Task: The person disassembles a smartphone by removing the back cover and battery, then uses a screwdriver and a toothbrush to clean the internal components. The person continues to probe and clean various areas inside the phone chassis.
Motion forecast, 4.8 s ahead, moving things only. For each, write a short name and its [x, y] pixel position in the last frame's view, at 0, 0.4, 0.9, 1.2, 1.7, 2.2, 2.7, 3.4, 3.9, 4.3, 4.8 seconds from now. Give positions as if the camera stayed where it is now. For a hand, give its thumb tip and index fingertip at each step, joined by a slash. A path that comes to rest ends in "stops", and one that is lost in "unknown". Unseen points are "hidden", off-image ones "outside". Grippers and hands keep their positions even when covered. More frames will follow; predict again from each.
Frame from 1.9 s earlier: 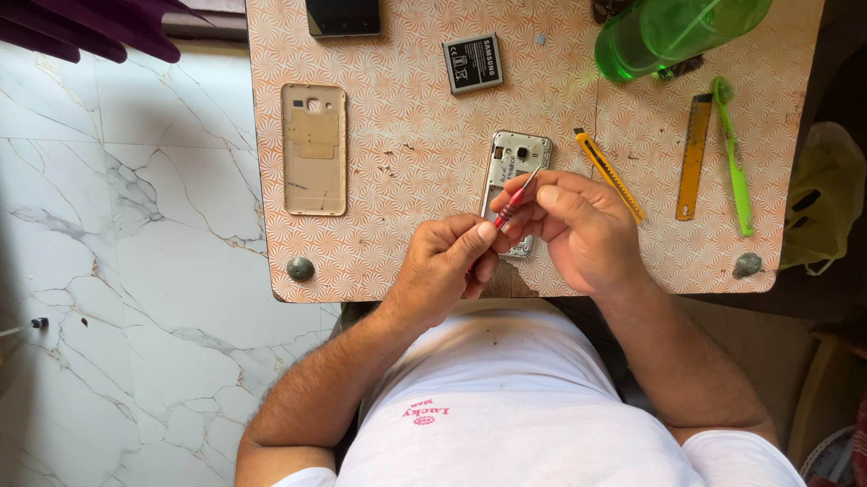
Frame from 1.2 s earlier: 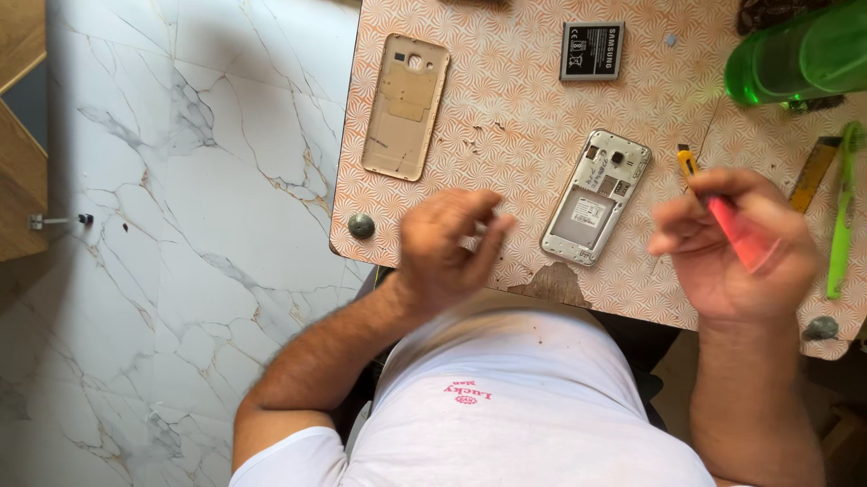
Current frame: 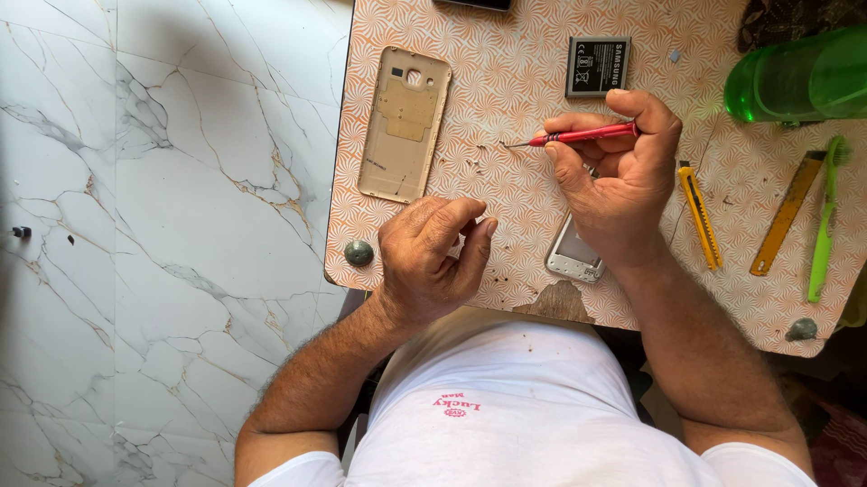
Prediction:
red precision screwdriver: [583, 135] [578, 137] [705, 218] [662, 270] [643, 273] [674, 269] [697, 272] [691, 265] [658, 246] [615, 162] [530, 144]
left hand: [490, 218]/[480, 208] [490, 217]/[481, 210] [504, 218]/[496, 211] [510, 220]/[504, 216] [511, 223]/[509, 221] [510, 221]/[507, 219] [510, 222]/[506, 219] [511, 218]/[506, 219] [503, 222]/[499, 226] [478, 210]/[473, 216] [479, 212]/[475, 215]
right hand: [553, 145]/[611, 109] [551, 148]/[607, 112] [679, 225]/[767, 174] [630, 273]/[698, 245] [605, 276]/[671, 250] [643, 269]/[726, 230] [675, 276]/[748, 236] [675, 270]/[733, 244] [640, 252]/[689, 221] [596, 161]/[641, 126] [517, 151]/[528, 144]

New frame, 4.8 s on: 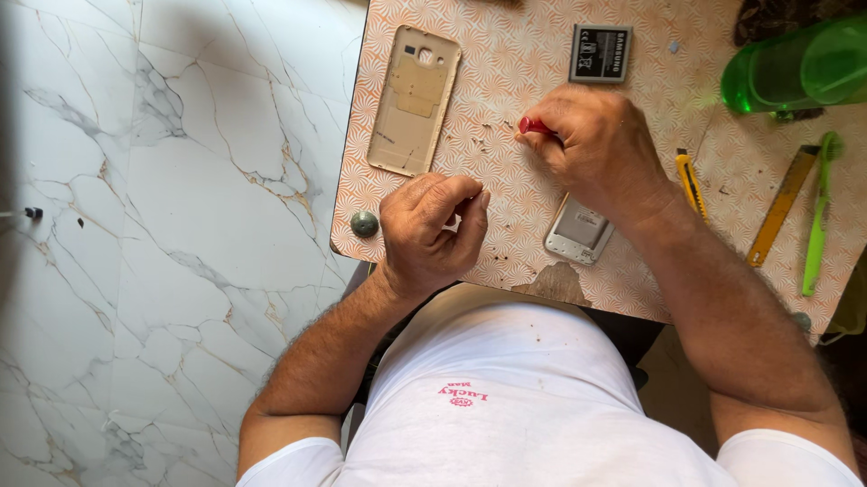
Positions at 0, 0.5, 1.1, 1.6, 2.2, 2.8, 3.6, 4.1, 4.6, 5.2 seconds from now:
red precision screwdriver: [532, 127] [492, 132] [677, 233] [659, 177] [641, 152] [632, 150] [650, 147] [725, 182] [712, 187] [703, 180]
opened smartphone chassis: [580, 227] [580, 227] [617, 206] [585, 211] [585, 210] [591, 207] [592, 210] [588, 210] stops
left hand: [482, 188]/[478, 188] [479, 190]/[475, 190] [615, 237]/[604, 166] [585, 268]/[580, 215] [577, 274]/[572, 212] [576, 267]/[570, 206] [578, 270]/[572, 211] [578, 268]/[573, 212] stops
right hand: [519, 133]/[530, 127] [515, 135]/[530, 126] [664, 236]/[679, 224] [642, 180]/[660, 178] [628, 170]/[641, 156] [629, 170]/[641, 152] [637, 161]/[637, 151] [707, 189]/[748, 161] [703, 192]/[762, 177] [689, 187]/[741, 174]

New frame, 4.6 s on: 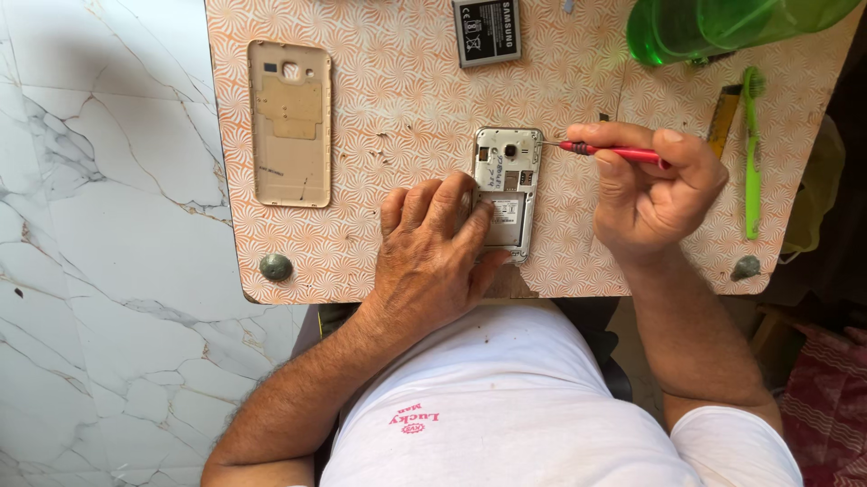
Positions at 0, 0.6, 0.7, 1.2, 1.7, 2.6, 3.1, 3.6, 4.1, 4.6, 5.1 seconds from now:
red precision screwdriver: [612, 153] [604, 145] [605, 146] [602, 143] [581, 138] [575, 136] [564, 141] [572, 140] [562, 140] stops
right hand: [606, 159]/[659, 137] [593, 153]/[640, 134] [592, 154]/[641, 133] [591, 152]/[637, 132] [567, 149]/[607, 124] [584, 137]/[591, 102] [573, 145]/[583, 125] [572, 139]/[580, 111] [574, 153]/[576, 131] [567, 148]/[577, 120] [567, 144]/[573, 119]

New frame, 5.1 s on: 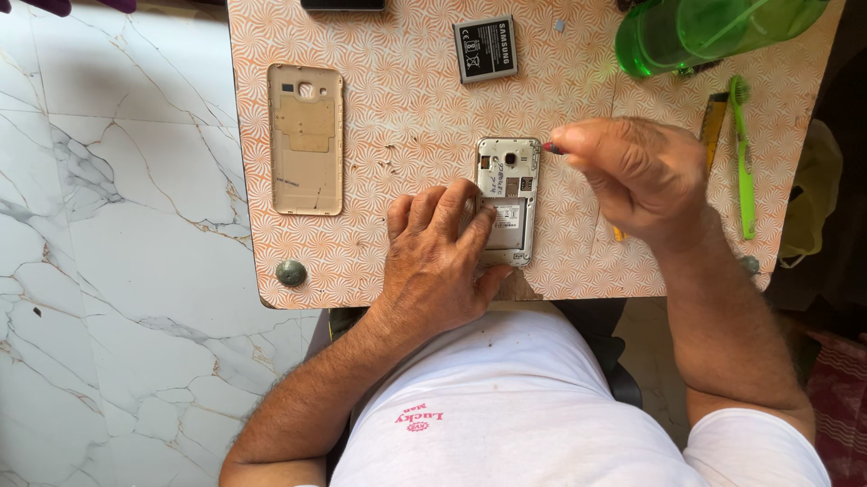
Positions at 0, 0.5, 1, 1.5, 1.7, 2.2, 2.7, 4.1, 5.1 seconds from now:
red precision screwdriver: [555, 147] [566, 145] [570, 143] [565, 143] [565, 143] [567, 143] [570, 146] [578, 139] [577, 138]
right hand: [562, 151]/[565, 127] [574, 148]/[577, 127] [579, 144]/[580, 119] [567, 149]/[578, 125] [564, 153]/[579, 122] [575, 148]/[584, 108] [564, 157]/[577, 117] [575, 142]/[587, 107] [569, 139]/[586, 96]

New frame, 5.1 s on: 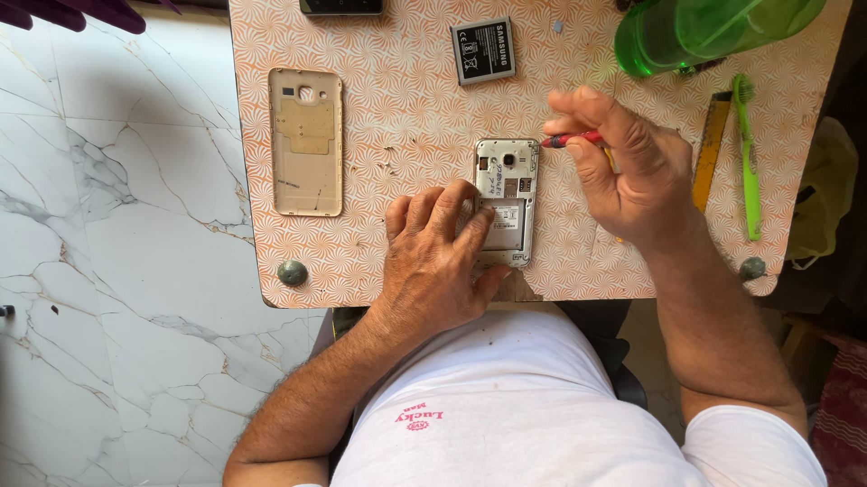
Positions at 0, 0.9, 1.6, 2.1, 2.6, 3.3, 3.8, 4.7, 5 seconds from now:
red precision screwdriver: [573, 139] [568, 142] [445, 122] [457, 130] [427, 164] [516, 152] [506, 145] [527, 140] [512, 161]
opened smartphone chassis: [505, 202] [505, 202] [474, 234] [474, 234] [474, 234] [484, 204] stops
left hand: [502, 273]/[490, 209] [502, 275]/[490, 212] [481, 253]/[460, 231] [479, 250]/[460, 240] [479, 249]/[461, 234] [489, 276]/[476, 210] stops
right hand: [565, 140]/[580, 98] [553, 147]/[569, 106] [433, 131]/[436, 70] [456, 130]/[446, 124] [434, 123]/[434, 128] [498, 141]/[499, 136] [498, 138]/[487, 129] [499, 140]/[491, 132] [498, 149]/[489, 134]

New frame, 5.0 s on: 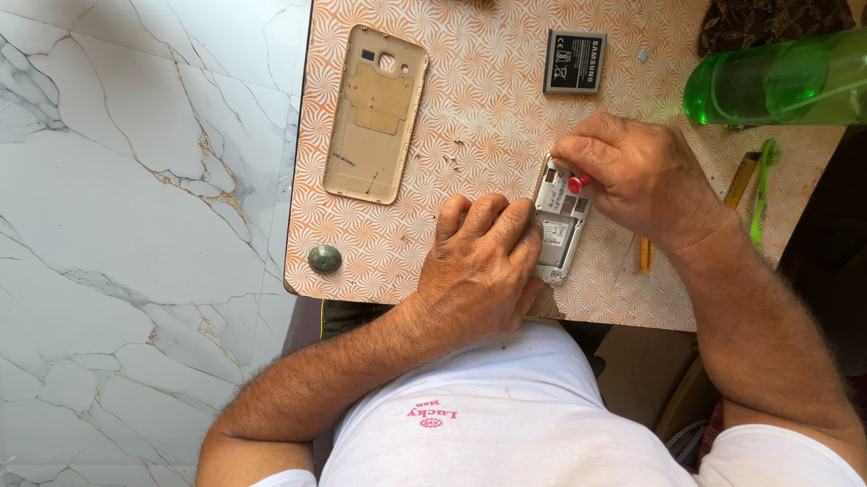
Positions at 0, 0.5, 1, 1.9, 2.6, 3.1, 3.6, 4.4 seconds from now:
red precision screwdriver: [576, 183] [586, 182] [589, 179] [596, 174] [600, 172] [604, 176] [610, 171] [596, 179]

